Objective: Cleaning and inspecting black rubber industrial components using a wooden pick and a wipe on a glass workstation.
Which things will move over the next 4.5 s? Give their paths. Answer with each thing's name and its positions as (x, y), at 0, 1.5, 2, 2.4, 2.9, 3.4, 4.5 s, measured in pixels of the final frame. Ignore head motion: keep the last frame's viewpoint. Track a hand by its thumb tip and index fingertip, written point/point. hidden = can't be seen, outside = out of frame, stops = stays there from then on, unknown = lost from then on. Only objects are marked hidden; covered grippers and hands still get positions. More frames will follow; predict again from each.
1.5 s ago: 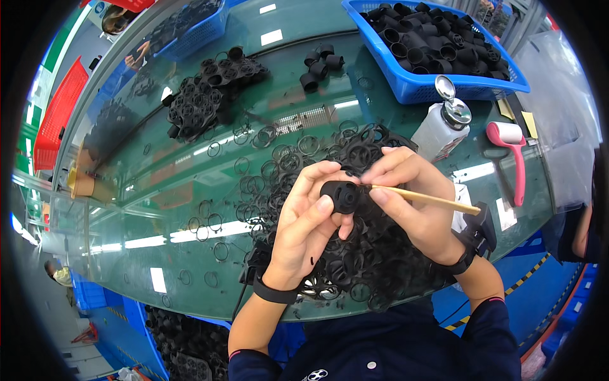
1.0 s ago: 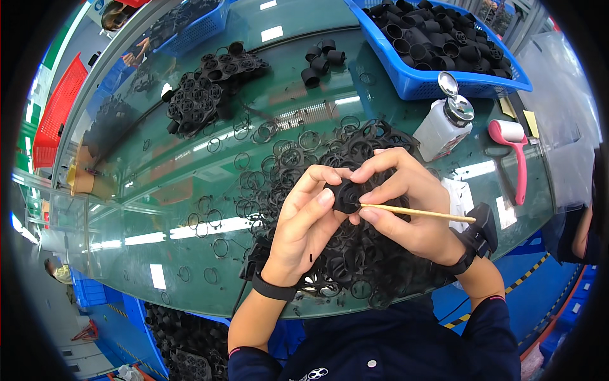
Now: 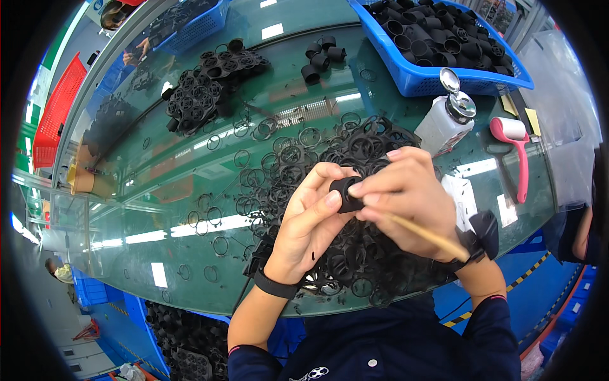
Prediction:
wooden pick: (423, 233) (437, 191) (399, 181) (434, 143) (502, 89) (379, 178) (428, 214)
black rubber cup: (346, 193) (336, 190) (342, 177) (387, 113) hidden hidden hidden
black rubber cup: (310, 73) (310, 73) (310, 73) (310, 73) (310, 73) (310, 73) (340, 205)
left hand: (334, 193)/(335, 173) (321, 196)/(327, 172) (340, 188)/(331, 159) (300, 167)/(311, 156) (304, 162)/(314, 159) (282, 103)/(269, 87) (326, 206)/(343, 178)
right hand: (368, 208)/(372, 207) (384, 165)/(375, 158) (364, 176)/(363, 150) (393, 132)/(396, 99) (479, 54)/(468, 44) (356, 177)/(348, 159) (380, 196)/(381, 174)

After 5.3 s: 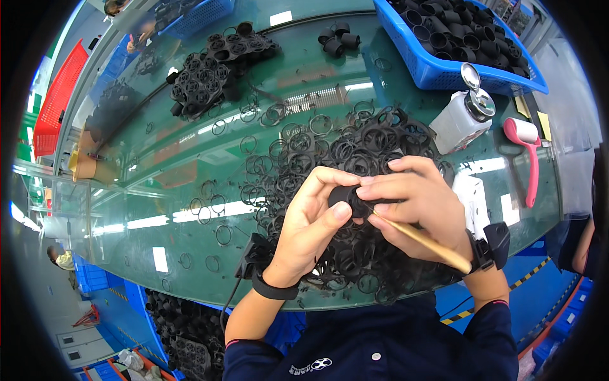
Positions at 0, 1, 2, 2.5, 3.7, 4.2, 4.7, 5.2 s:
wooden pick: (425, 243) (429, 244) (426, 224) (441, 194) (441, 194) (427, 207) (438, 191) (437, 202)
left hand: (347, 203)/(351, 175) (350, 208)/(355, 180) (369, 226)/(355, 190) (335, 206)/(357, 180) (324, 198)/(345, 174) (338, 213)/(341, 181) (332, 200)/(337, 170) (323, 184)/(338, 165)
right hand: (372, 222)/(381, 216) (374, 218)/(387, 215) (375, 213)/(385, 210) (393, 194)/(400, 191) (390, 193)/(399, 188) (374, 213)/(385, 206) (386, 189)/(395, 185) (400, 162)/(380, 153)

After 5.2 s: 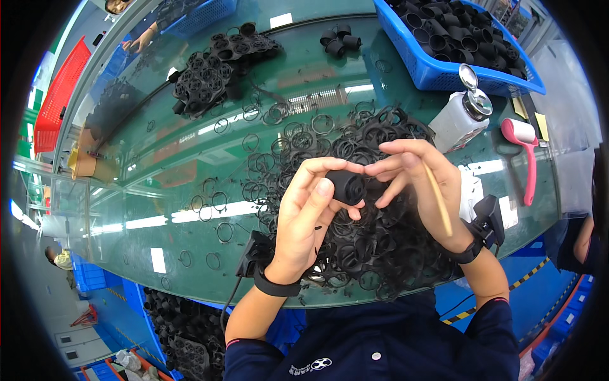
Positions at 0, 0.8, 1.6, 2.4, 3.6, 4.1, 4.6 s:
wooden pick: (438, 197) (447, 168) (453, 164) (428, 184) (424, 191) (439, 189) (427, 192)
black rubber cup: (344, 187) (391, 134) hidden hidden hidden hidden hidden
black rubber cup: (335, 49) (335, 49) (335, 49) (322, 58) (345, 181) (350, 177) (349, 171)
left hand: (326, 179)/(341, 161) (321, 172)/(330, 193) (341, 138)/(330, 150) (313, 59)/(311, 54) (363, 190)/(344, 166) (325, 169)/(348, 151) (318, 164)/(344, 158)
right hand: (401, 158)/(382, 150) (403, 154)/(403, 123) (419, 127)/(414, 114) (401, 156)/(385, 143) (381, 181)/(382, 177) (392, 176)/(400, 170) (383, 184)/(385, 178)

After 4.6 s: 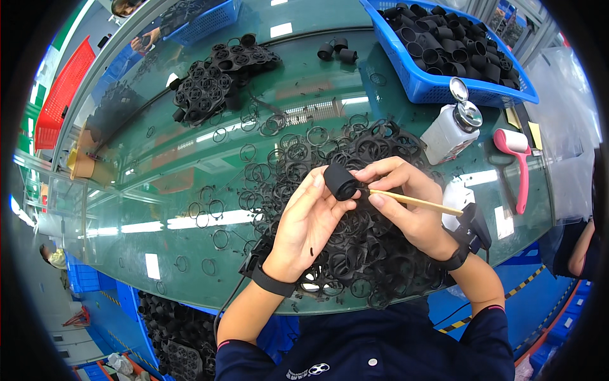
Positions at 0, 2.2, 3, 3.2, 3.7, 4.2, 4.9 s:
wooden pick: (416, 202) (411, 213) (421, 195) (419, 201) (418, 224) (423, 201) (418, 214)
black rubber cup: (341, 182) (349, 201) (353, 195) stops
left hand: (311, 175)/(336, 170) (343, 197)/(338, 208) (346, 200)/(355, 177) (342, 193)/(354, 180) (351, 197)/(353, 178) (348, 203)/(358, 177) (351, 202)/(357, 178)
right hand: (373, 195)/(375, 188) (368, 214)/(374, 205) (377, 195)/(380, 192) (373, 205)/(378, 198) (369, 204)/(375, 202) (377, 201)/(381, 195) (376, 200)/(380, 198)

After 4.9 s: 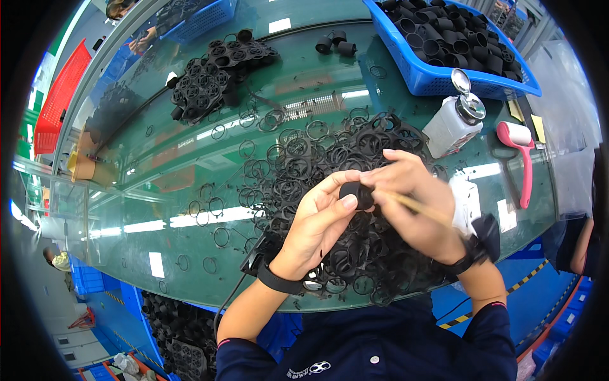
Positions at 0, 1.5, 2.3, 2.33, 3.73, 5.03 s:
wooden pick: (422, 210) (431, 196) (436, 202) (440, 191) (440, 203) (413, 113)
black rubber cup: (356, 195) (358, 198) (360, 202) (359, 201) (385, 192) hidden
left hand: (353, 198)/(358, 173) (347, 201)/(352, 180) (357, 208)/(353, 180) (355, 208)/(354, 180) (338, 188)/(344, 200) (369, 215)/(372, 204)
right hand: (378, 196)/(382, 193) (386, 185)/(390, 180) (383, 196)/(388, 191) (389, 189)/(393, 185) (399, 210)/(395, 174) (387, 102)/(385, 89)

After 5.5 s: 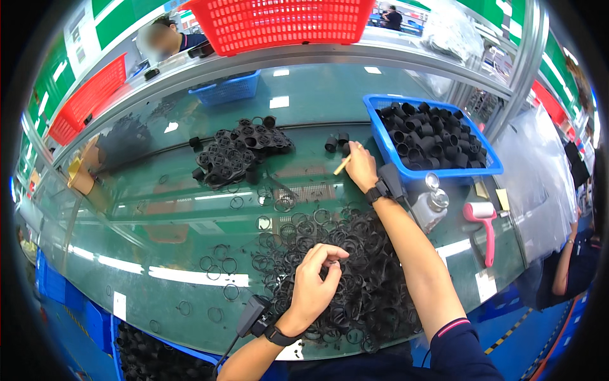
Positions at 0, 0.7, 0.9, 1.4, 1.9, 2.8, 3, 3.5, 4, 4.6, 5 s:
wooden pick: (344, 163) (343, 156) (347, 155) (324, 175) (408, 241) (401, 268) (400, 269) (401, 271) (402, 271) (406, 260) (406, 253)
black rubber cup: (346, 150) (344, 148) (346, 149) (309, 174) (328, 244) (333, 254) (334, 255) (336, 257) (338, 257) stops
left hand: (336, 264)/(343, 256) (347, 266)/(352, 260) (350, 267)/(355, 261) (324, 245)/(332, 234) (333, 251)/(331, 222) (344, 273)/(342, 237) (345, 274)/(343, 238) (347, 276)/(346, 239) (347, 276)/(346, 241) (344, 277)/(340, 246) (339, 276)/(346, 247)
right hand: (344, 158)/(350, 147) (346, 157)/(346, 140) (350, 156)/(348, 144) (323, 167)/(322, 166) (391, 231)/(358, 225) (359, 269)/(368, 257) (359, 271)/(368, 259) (362, 271)/(368, 261) (360, 271)/(369, 259) (364, 265)/(370, 259) (373, 255)/(378, 254)

